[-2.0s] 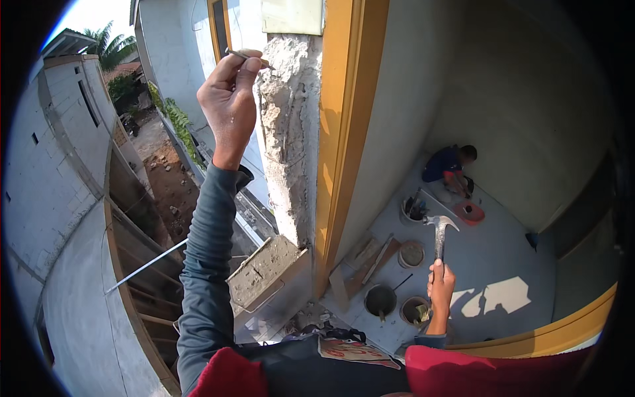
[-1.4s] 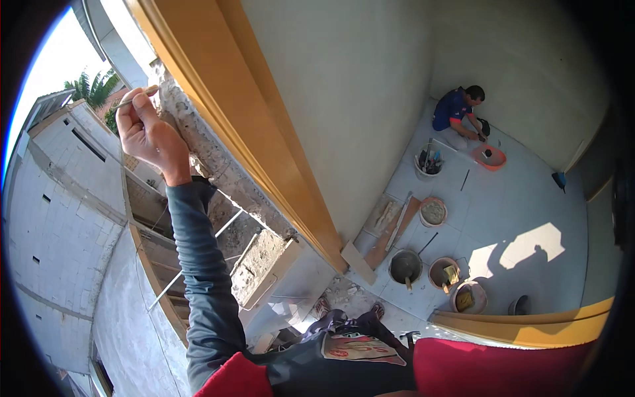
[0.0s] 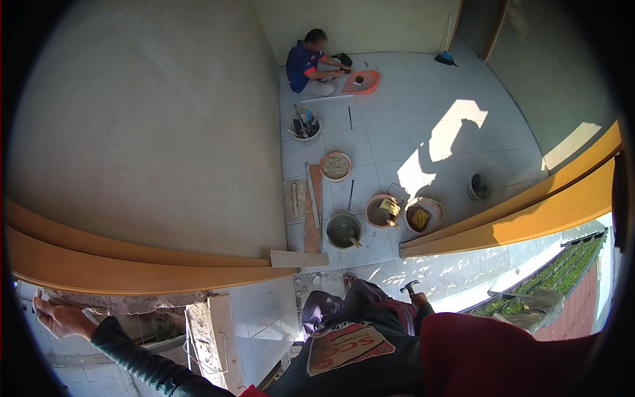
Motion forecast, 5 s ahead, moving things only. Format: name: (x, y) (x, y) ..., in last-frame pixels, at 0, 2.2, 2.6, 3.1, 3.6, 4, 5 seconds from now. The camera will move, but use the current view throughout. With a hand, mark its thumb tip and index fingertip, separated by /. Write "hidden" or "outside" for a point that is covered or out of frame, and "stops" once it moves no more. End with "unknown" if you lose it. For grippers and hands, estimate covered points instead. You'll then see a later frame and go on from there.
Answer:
claw hammer: (410, 289) (400, 284) (344, 227) (126, 210) (45, 293) (58, 295) (133, 299)
large steel nail: hidden hidden (36, 289) hidden hidden hidden (97, 272)
right hand: (408, 292)/(412, 298) (406, 290)/(412, 291) (351, 238)/(361, 237) (166, 269)/(173, 227) (83, 322)/(80, 291) (87, 320)/(93, 294) (153, 327)/(170, 302)

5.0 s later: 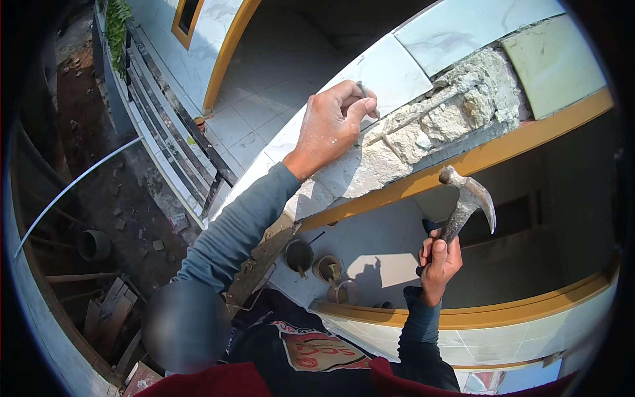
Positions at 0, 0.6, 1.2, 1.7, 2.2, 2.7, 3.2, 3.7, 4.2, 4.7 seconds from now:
claw hammer: (457, 218) (526, 183) (571, 144) (540, 68) (566, 84) (558, 68) (559, 62) (559, 64) hidden hidden
large steel nail: (367, 98) (415, 62) (466, 35) (477, 38) (481, 29) (491, 31) (494, 32) (496, 31) (484, 27) (497, 35)
left hand: (370, 101)/(369, 106) (413, 70)/(414, 73) (461, 44)/(465, 47) (463, 44)/(473, 47) (463, 35)/(475, 39) (471, 35)/(482, 39) (475, 35)/(484, 35) (475, 37)/(485, 36) (471, 34)/(478, 34) (478, 34)/(487, 39)
right hand: (442, 239)/(433, 233) (506, 215)/(514, 195) (555, 182)/(573, 157) (553, 118)/(556, 98) (568, 128)/(566, 111) (575, 103)/(571, 88) (582, 92)/(571, 96) (569, 99)/(561, 106) (592, 107)/(578, 101) (593, 127)/(583, 114)

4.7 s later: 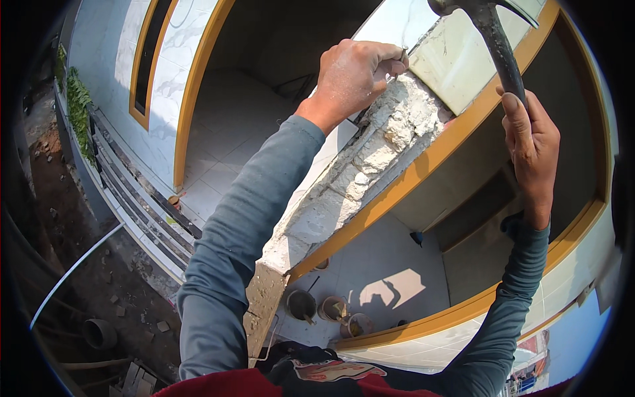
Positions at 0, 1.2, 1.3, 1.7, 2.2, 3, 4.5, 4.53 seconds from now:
claw hammer: (501, 55) (503, 71) (510, 73) (505, 79) (495, 72) (470, 63) (454, 74) (449, 83)
large steel nail: (403, 56) (390, 54) (395, 55) (403, 58) (389, 47) (393, 63) (393, 66) (394, 68)
left hand: (386, 63)/(395, 64) (375, 60)/(388, 57) (380, 61)/(393, 60) (391, 68)/(401, 65) (380, 58)/(390, 57) (377, 70)/(390, 66) (377, 75)/(385, 73) (377, 76)/(385, 74)
right hand: (508, 96)/(500, 86) (506, 117)/(505, 129) (508, 119)/(507, 128) (496, 115)/(495, 125) (492, 101)/(491, 115) (487, 104)/(491, 111) (469, 117)/(481, 122) (470, 119)/(482, 123)

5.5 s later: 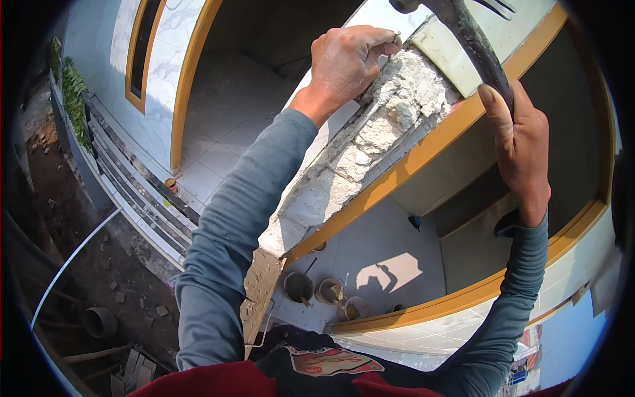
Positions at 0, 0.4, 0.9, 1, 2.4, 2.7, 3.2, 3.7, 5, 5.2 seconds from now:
claw hammer: (479, 52) (489, 51) (500, 64) (494, 64) (480, 56) (455, 69) (503, 60) (464, 72) (461, 82) (488, 91)
large steel nail: (397, 40) (401, 39) (409, 45) (412, 48) (390, 51) (394, 53) (386, 49) (397, 49) (389, 57) (378, 52)
left hand: (381, 46)/(391, 44) (384, 47)/(395, 45) (388, 50)/(399, 51) (389, 48)/(399, 49) (367, 68)/(384, 58) (367, 67)/(384, 54) (372, 62)/(386, 54) (377, 61)/(391, 57) (371, 57)/(385, 57) (363, 55)/(376, 56)
right hand: (485, 92)/(493, 100) (496, 92)/(500, 100) (494, 108)/(499, 111) (498, 109)/(501, 112) (492, 103)/(497, 113) (474, 102)/(480, 113) (505, 104)/(500, 116) (489, 109)/(494, 115) (478, 120)/(490, 127) (488, 139)/(493, 140)

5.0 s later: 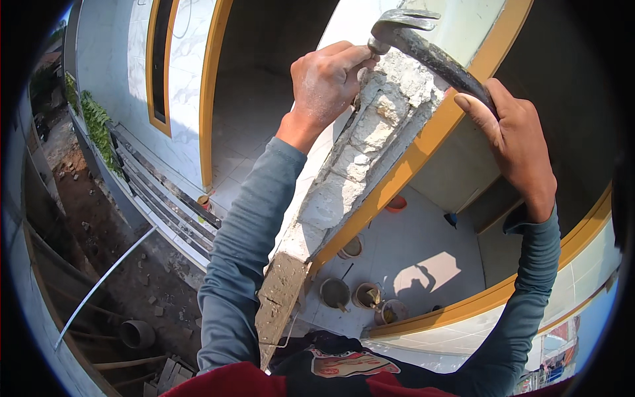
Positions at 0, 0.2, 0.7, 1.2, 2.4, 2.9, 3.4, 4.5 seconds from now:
claw hammer: (442, 65) (469, 67) (513, 208) (380, 273) (362, 342) (358, 345) (357, 343) (373, 330)
large steel nail: (371, 56) (359, 53) (361, 111) (374, 239) (358, 317) (361, 312) (357, 310) (299, 328)
left hand: (354, 58)/(367, 56) (346, 59)/(360, 57) (344, 108)/(341, 107) (356, 252)/(345, 256) (351, 319)/(353, 323) (355, 317)/(356, 321) (347, 313)/(349, 318) (286, 325)/(288, 328)
right hand: (465, 100)/(483, 105) (477, 118)/(488, 118) (496, 219)/(483, 217) (378, 279)/(377, 292) (360, 346)/(366, 354) (355, 350)/(358, 356) (355, 348)/(358, 354) (370, 334)/(379, 337)

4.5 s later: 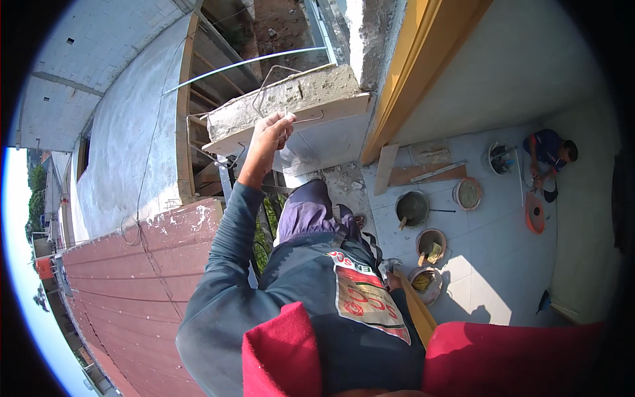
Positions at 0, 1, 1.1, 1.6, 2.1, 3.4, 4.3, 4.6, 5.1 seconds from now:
claw hammer: (391, 268) (391, 264) (391, 264) (398, 249) (399, 195) (386, 177) (386, 275) (367, 310) (389, 277)
large steel nail: (286, 115) (247, 113) (249, 113) (246, 115) (246, 115) (246, 115) hidden hidden hidden
beige rectangular tile strip: (385, 169) (385, 169) (385, 169) (385, 169) (385, 169) (385, 169) (385, 169) (378, 168) (391, 186)
left hand: (292, 116)/(295, 124) (243, 106)/(235, 108) (241, 100)/(236, 103) (262, 66)/(254, 69) (284, 84)/(268, 97) (275, 49)/(275, 54) (378, 164)/(381, 151) (369, 153)/(368, 139) (391, 188)/(389, 183)
right hand: (386, 267)/(385, 279) (385, 267)/(384, 277) (386, 266)/(384, 274) (392, 247)/(390, 259) (389, 206)/(390, 221) (370, 178)/(384, 191) (377, 277)/(371, 290) (360, 308)/(351, 317) (375, 276)/(376, 287)

